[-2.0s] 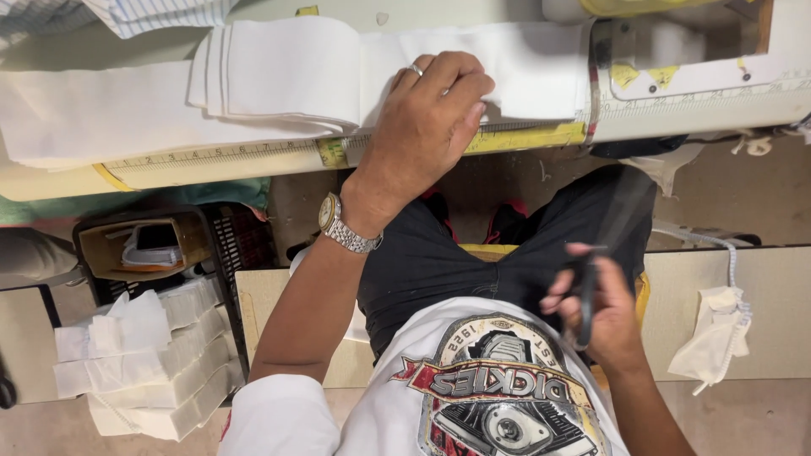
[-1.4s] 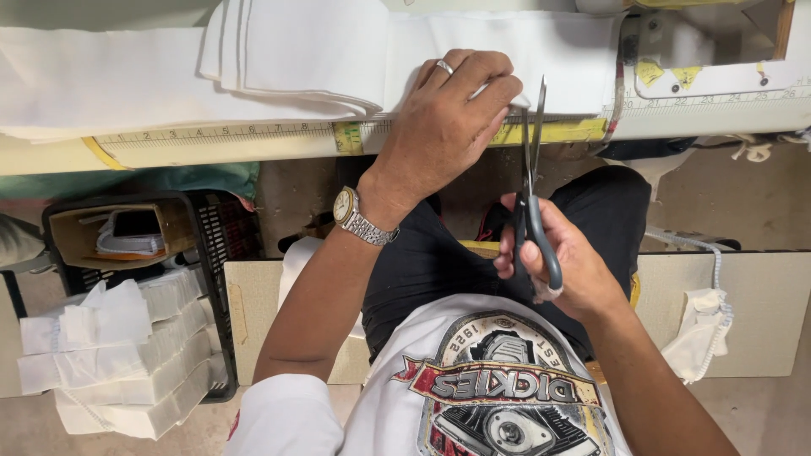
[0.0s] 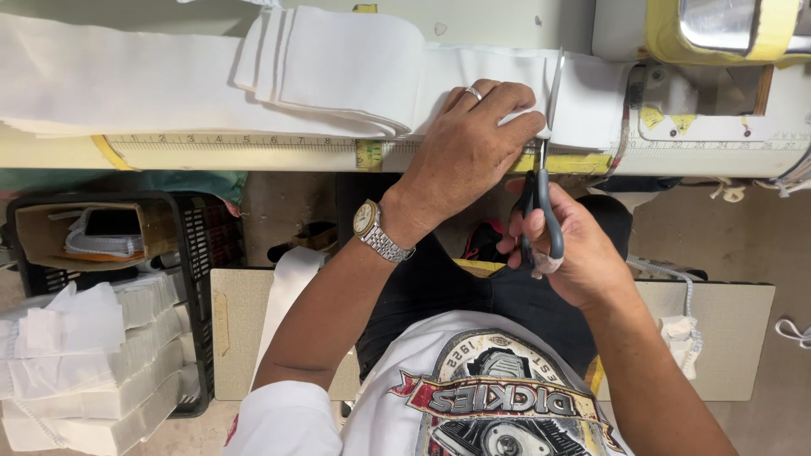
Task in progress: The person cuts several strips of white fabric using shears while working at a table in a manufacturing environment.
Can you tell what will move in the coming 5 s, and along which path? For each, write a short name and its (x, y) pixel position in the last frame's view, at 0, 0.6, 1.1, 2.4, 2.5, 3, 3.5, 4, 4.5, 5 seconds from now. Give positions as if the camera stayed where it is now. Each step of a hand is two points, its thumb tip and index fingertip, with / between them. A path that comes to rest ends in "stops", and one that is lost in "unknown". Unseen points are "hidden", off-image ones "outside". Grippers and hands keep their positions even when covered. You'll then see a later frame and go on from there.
black-handled shears: (541, 177) (547, 159) (552, 154) (558, 136) (562, 138) (585, 178) (574, 180) (544, 237) (552, 213) (560, 245)
stack of white fabric strips: (323, 84) (316, 84) (322, 84) (321, 87) (320, 84) (318, 85) (314, 87) (317, 81) (359, 59) (336, 75)
left hand: (514, 128)/(525, 132) (521, 139)/(536, 132) (523, 139)/(533, 137) (528, 138)/(544, 135) (528, 139)/(544, 137) (522, 140)/(533, 128) (271, 109)/(255, 95) (514, 150)/(520, 138) (507, 136)/(515, 133) (528, 137)/(533, 131)
right hand: (532, 211)/(510, 194) (547, 206)/(512, 191) (556, 189)/(533, 206) (558, 156)/(542, 187) (552, 156)/(542, 190) (570, 240)/(548, 199) (561, 221)/(539, 201) (561, 296)/(509, 258) (557, 255)/(521, 231) (557, 301)/(528, 258)

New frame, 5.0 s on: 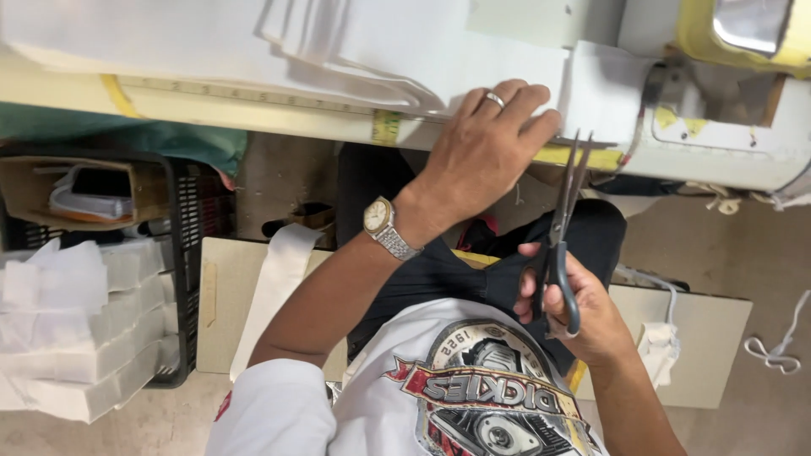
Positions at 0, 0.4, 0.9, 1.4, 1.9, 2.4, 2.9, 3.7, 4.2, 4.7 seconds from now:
black-handled shears: (558, 238) (545, 252) (557, 200) (562, 179) (569, 155) (573, 137) (574, 123) (576, 119) (587, 171) (589, 187)
stack of white fabric strips: (348, 44) (353, 61) (353, 56) (354, 53) (342, 44) (341, 44) (336, 44) (336, 46) (336, 50) (341, 45)
left hand: (537, 126)/(543, 120) (539, 116)/(542, 116) (551, 106)/(547, 119) (551, 107)/(549, 121) (551, 120)/(555, 118) (555, 123)/(555, 121) (554, 128)/(556, 122) (555, 130)/(558, 124) (534, 121)/(542, 110) (545, 165)/(558, 156)
right hand: (551, 291)/(523, 250) (541, 301)/(516, 262) (542, 245)/(524, 207) (541, 215)/(529, 202) (552, 192)/(539, 198) (565, 173)/(547, 197) (576, 157)/(555, 178) (571, 146)/(558, 176) (571, 209)/(555, 192) (563, 241)/(552, 204)

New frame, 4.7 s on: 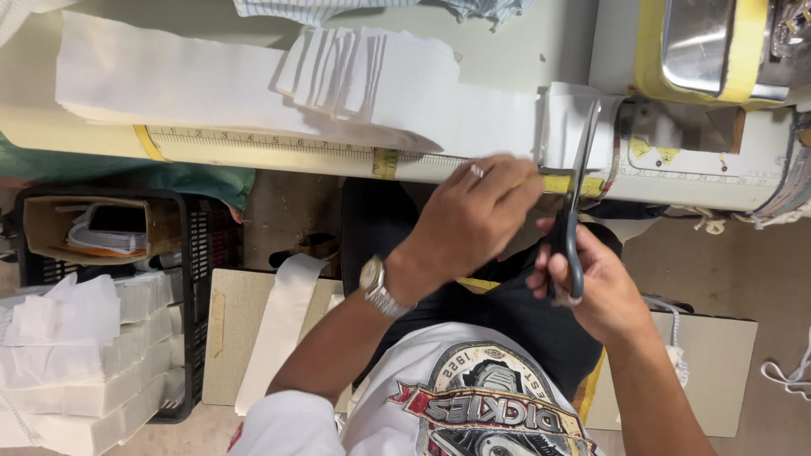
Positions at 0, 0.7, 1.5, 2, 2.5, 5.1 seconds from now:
black-handled shears: (572, 210) (546, 238) (549, 193) (554, 174) (570, 191) (676, 280)
stack of white fabric strips: (340, 91) (339, 100) (335, 95) (334, 92) (335, 93) (366, 14)
left hand: (525, 191)/(536, 183) (532, 167)/(534, 159) (532, 163)/(535, 161) (531, 164)/(535, 165) (529, 168)/(530, 169) outside
right hand: (550, 261)/(539, 228) (529, 276)/(515, 256) (543, 213)/(523, 219) (553, 199)/(534, 217) (542, 255)/(533, 206) (622, 281)/(653, 273)

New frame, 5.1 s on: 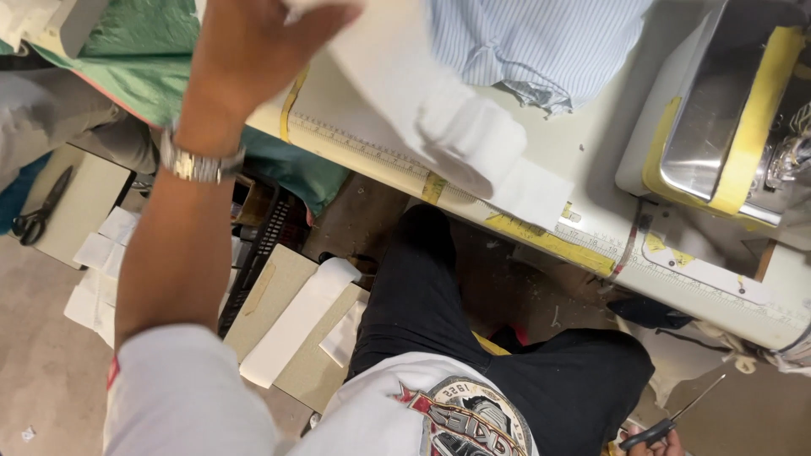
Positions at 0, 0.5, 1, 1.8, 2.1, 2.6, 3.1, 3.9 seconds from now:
black-handled shears: (665, 424) outside outside outside stops
stack of white fabric strips: (437, 114) hidden hidden hidden hidden hidden hidden (378, 103)
long white fabric strips: (295, 323) (295, 323) (313, 310) (332, 300) (326, 304) (181, 401) (105, 408) (542, 355)

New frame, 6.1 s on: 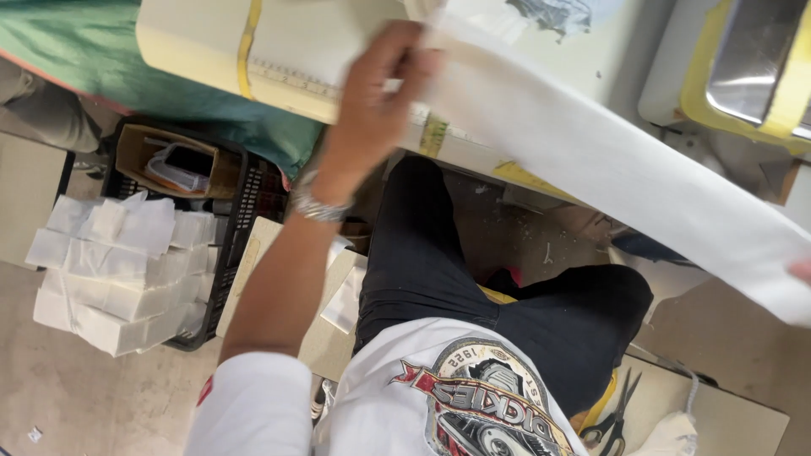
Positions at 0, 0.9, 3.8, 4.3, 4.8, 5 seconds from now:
black-handled shears: (616, 418) hidden (684, 300) (691, 298) (712, 270) (711, 271)
long white fabric strips: (615, 171) (487, 114) hidden hidden (526, 139) (540, 132)
left hand: (431, 55)/(436, 51) (286, 39)/(249, 46) unknown
right hand: (770, 257)/(744, 260) (649, 189)/(647, 160) (684, 339)/(662, 302) (694, 337)/(667, 299) (714, 309)/(674, 277) (717, 307)/(672, 282)

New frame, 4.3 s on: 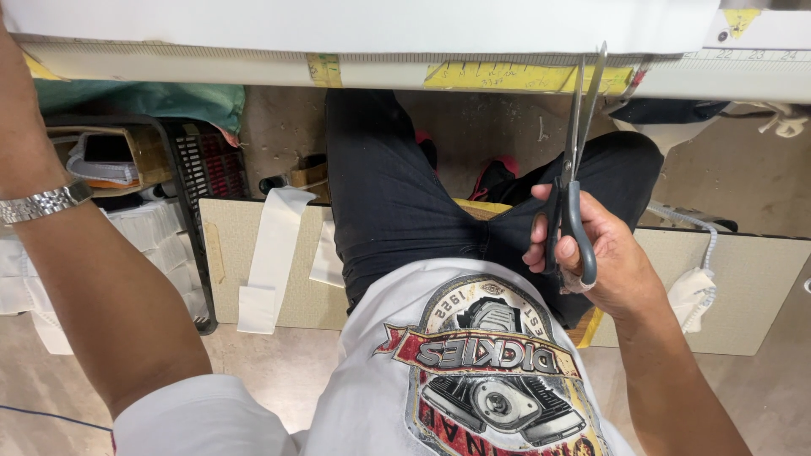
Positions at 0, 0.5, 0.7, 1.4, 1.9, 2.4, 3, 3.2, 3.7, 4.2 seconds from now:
black-handled shears: (569, 184) (579, 148) (577, 152) (573, 158) (575, 139) (589, 130) (576, 120) (578, 109) (578, 103) (576, 86)
long white fabric strips: hidden (358, 17) (351, 6) (338, 14) (330, 18) (309, 16) (308, 10) (309, 13) (309, 15) outside
right hand: (553, 242)/(540, 193) (562, 208)/(541, 166) (563, 207)/(538, 173) (556, 213)/(537, 179) (551, 192)/(541, 163) (566, 204)/(548, 152) (545, 181)/(545, 139) (551, 173)/(541, 125) (546, 165)/(539, 134) (543, 165)/(549, 140)

